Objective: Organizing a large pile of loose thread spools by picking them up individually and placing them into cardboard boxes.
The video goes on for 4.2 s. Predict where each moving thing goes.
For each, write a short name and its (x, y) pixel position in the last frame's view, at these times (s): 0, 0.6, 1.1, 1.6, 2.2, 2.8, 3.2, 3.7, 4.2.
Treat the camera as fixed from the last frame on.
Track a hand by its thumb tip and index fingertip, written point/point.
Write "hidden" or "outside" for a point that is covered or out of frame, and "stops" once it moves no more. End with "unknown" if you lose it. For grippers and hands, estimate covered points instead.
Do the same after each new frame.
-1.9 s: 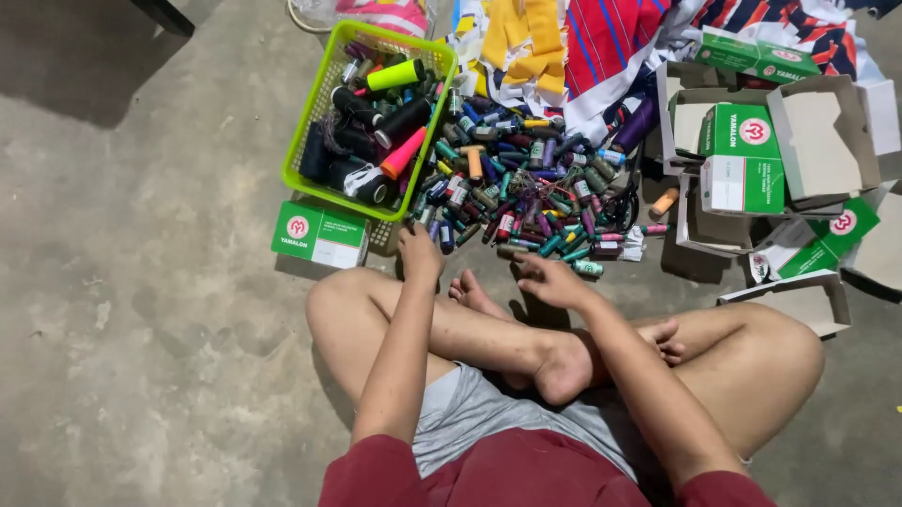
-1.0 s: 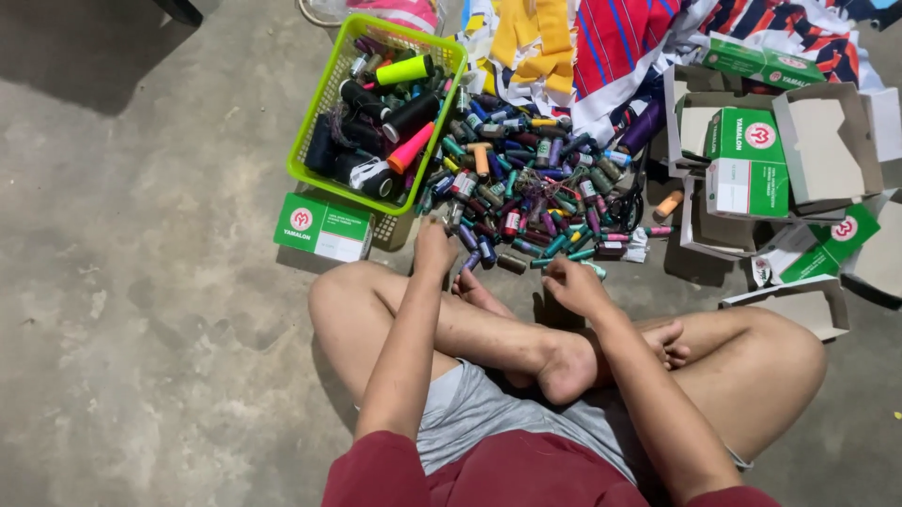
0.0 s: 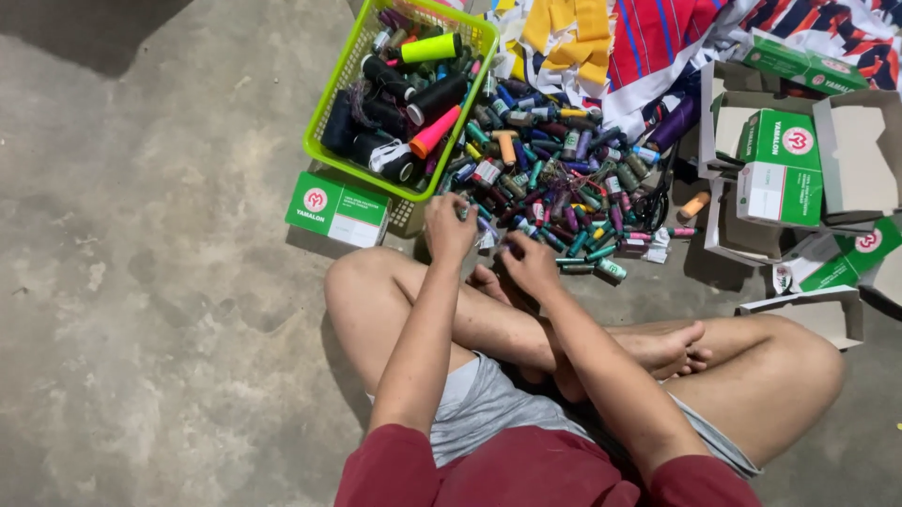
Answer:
open cardboard box tray: (815, 315) (815, 315) (815, 315) (815, 315) (815, 315) (815, 315) (815, 315) outside (608, 248)
grey thread spool: (462, 211) (468, 205) (502, 208) hidden hidden hidden hidden hidden hidden
left hand: (474, 209)/(463, 209) (473, 221)/(449, 215) (494, 224)/(479, 227) (517, 271)/(518, 263) (515, 269)/(515, 262) (557, 252)/(558, 250) (619, 295)/(623, 295) (626, 290)/(629, 289) (545, 271)/(544, 258)
right hand: (503, 250)/(503, 237) (561, 267)/(573, 269) (584, 264)/(588, 257) (570, 279)/(568, 265) (687, 249)/(694, 237) (742, 282)/(751, 269) (789, 348)/(790, 353) (894, 305)/(897, 304) (662, 271)/(716, 247)

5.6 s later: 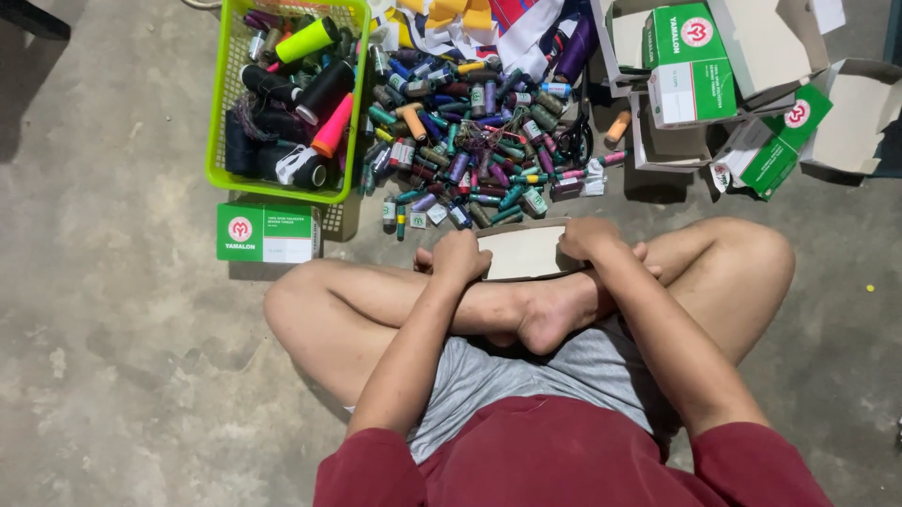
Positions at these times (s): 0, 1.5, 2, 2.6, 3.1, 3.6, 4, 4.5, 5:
olive thread spool: (479, 214) (479, 214) (471, 194) (497, 208) (476, 190) (478, 193) (501, 214) (498, 214) (505, 206)
dark teal thread spool: hidden hidden (561, 207) (508, 251) (506, 246) (502, 230) hidden hidden hidden
left hand: (487, 253)/(472, 254) (463, 212)/(463, 197) (470, 204)/(459, 196) (498, 221)/(491, 207) (466, 199)/(463, 192) (459, 197)/(466, 197) (489, 209)/(493, 211) (479, 204)/(480, 200) (487, 209)/(488, 194)
right hand: (565, 239)/(576, 243) (557, 216)/(562, 197) (554, 213)/(557, 199) (527, 218)/(528, 194) (511, 241)/(513, 239) (506, 244)/(509, 247) (510, 220)/(508, 203) (516, 217)/(512, 204) (523, 213)/(521, 200)

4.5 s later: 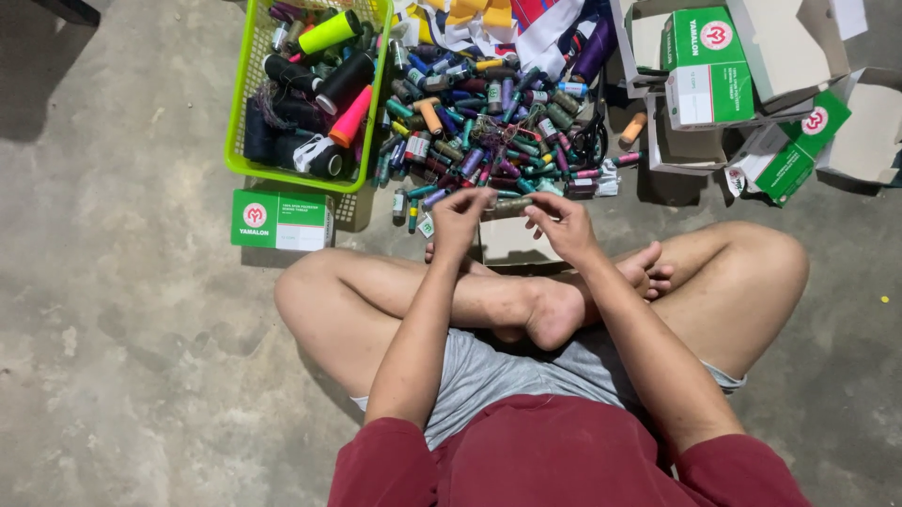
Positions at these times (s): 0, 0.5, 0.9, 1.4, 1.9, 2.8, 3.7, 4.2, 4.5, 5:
left hand: (492, 193)/(493, 189) (500, 198)/(502, 183) (501, 196)/(501, 193) (489, 187)/(494, 185) (508, 204)/(505, 187) (521, 215)/(521, 195) (509, 210)/(504, 206) (502, 214)/(519, 204) (515, 210)/(517, 214) (514, 212)/(516, 205)
right hand: (528, 208)/(525, 195) (535, 204)/(534, 192) (531, 208)/(529, 196) (536, 202)/(533, 194) (522, 214)/(524, 197) (526, 212)/(523, 208) (531, 208)/(527, 214) (525, 213)/(521, 218) (521, 214)/(518, 221) (532, 199)/(532, 198)

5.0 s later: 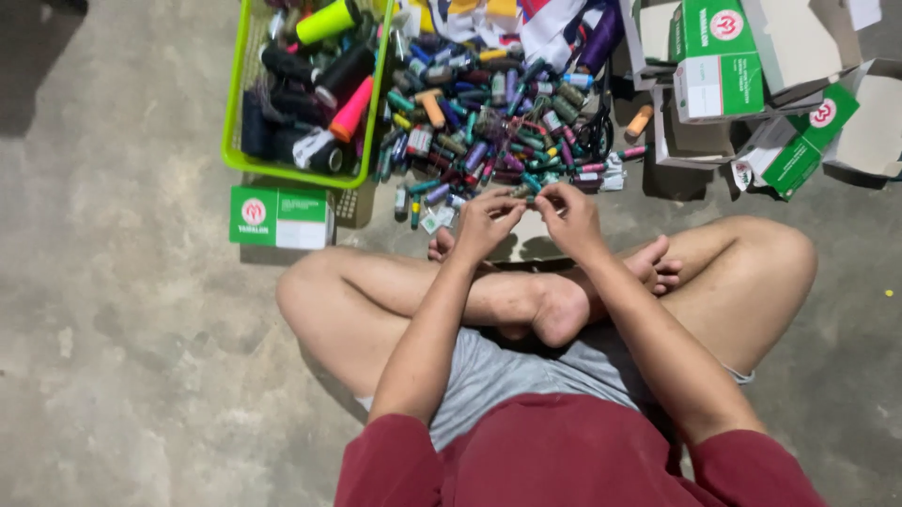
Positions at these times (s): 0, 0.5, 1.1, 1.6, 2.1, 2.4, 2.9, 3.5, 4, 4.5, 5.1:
olive thread spool: (519, 194) (519, 190) (514, 187) (513, 186) (510, 186) (509, 186) (508, 181) (508, 171) (507, 172) (508, 181) (519, 197)
red and black thread snips: hidden hidden hidden hidden hidden hidden hidden (532, 129) (554, 130) (578, 138) (564, 180)
teal spool with white label: hidden hidden (618, 159) (623, 160) (610, 164) (589, 167) (574, 165) hidden hidden hidden hidden
left hand: (522, 208)/(523, 202) (520, 202)/(523, 196) (519, 202)/(521, 196) (513, 185)/(518, 199) (517, 199)/(516, 196) (515, 199)/(515, 196) (514, 191)/(514, 191) (509, 182)/(510, 180) (506, 183)/(509, 184) (513, 196)/(514, 188) (525, 212)/(525, 213)
right hand: (540, 195)/(539, 194) (608, 152)/(612, 149) (616, 163)/(625, 156) (611, 173)/(619, 151) (602, 169)/(610, 160) (583, 174)/(582, 161) (567, 167)/(566, 159) (533, 137)/(540, 118) (561, 139)/(565, 132) (581, 161)/(574, 145) (533, 190)/(548, 198)

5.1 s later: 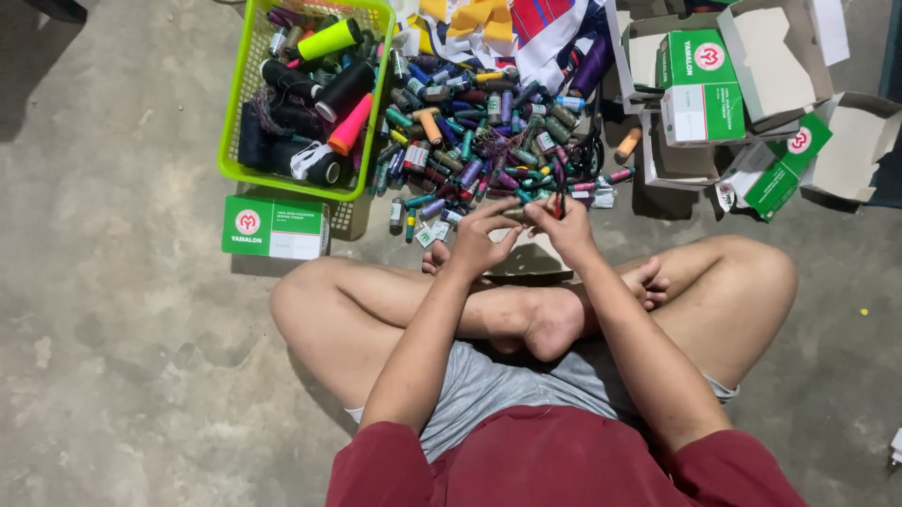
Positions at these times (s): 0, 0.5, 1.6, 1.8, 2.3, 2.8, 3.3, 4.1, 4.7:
red and black thread snips: (558, 197) (558, 201) (556, 201) (557, 200) (557, 200) (552, 204) (553, 204) (546, 212) (554, 206)
left hand: (520, 227)/(521, 228) (515, 214)/(512, 202) (473, 192)/(477, 190) (464, 213)/(446, 172) (496, 204)/(496, 196) (499, 203)/(500, 181) (505, 208)/(506, 208) (507, 213)/(497, 197) (519, 231)/(516, 189)
right hand: (528, 206)/(542, 215) (530, 203)/(538, 215) (530, 202)/(536, 213) (533, 200)/(538, 211) (530, 197)/(534, 202) (527, 201)/(534, 210) (530, 200)/(535, 202) (517, 211)/(519, 196) (518, 204)/(517, 190)

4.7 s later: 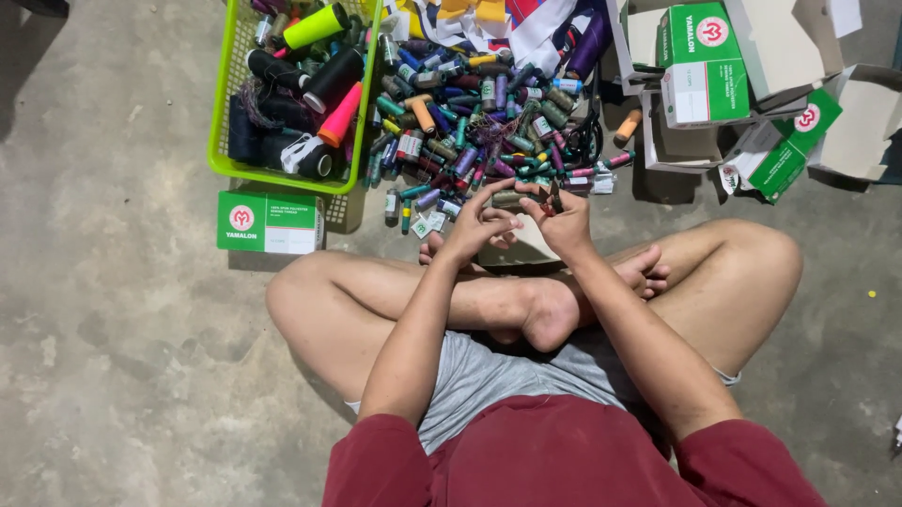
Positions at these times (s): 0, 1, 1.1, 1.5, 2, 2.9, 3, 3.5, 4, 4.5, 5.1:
olive thread spool: (507, 199) (502, 201) (504, 199) (504, 200) (506, 203) (490, 192) stops
red and black thread snips: (552, 197) (545, 201) (547, 200) (552, 194) (551, 194) (531, 202) (526, 198) (521, 199) (516, 204) stops
left hand: (518, 224)/(514, 180) (510, 212)/(509, 185) (513, 215)/(509, 180) (511, 211)/(511, 188) (516, 218)/(517, 190) (499, 206)/(498, 180) (498, 208)/(498, 180) (492, 197)/(497, 181) (495, 207)/(498, 184) stops
right hand: (516, 196)/(514, 181) (514, 202)/(515, 193) (516, 201)/(516, 192) (523, 189)/(534, 202) (530, 193)/(541, 202) (522, 207)/(529, 190) (524, 209)/(528, 191) (518, 213)/(519, 183) (515, 215)/(513, 190) (514, 214)/(509, 186) (513, 213)/(506, 193)

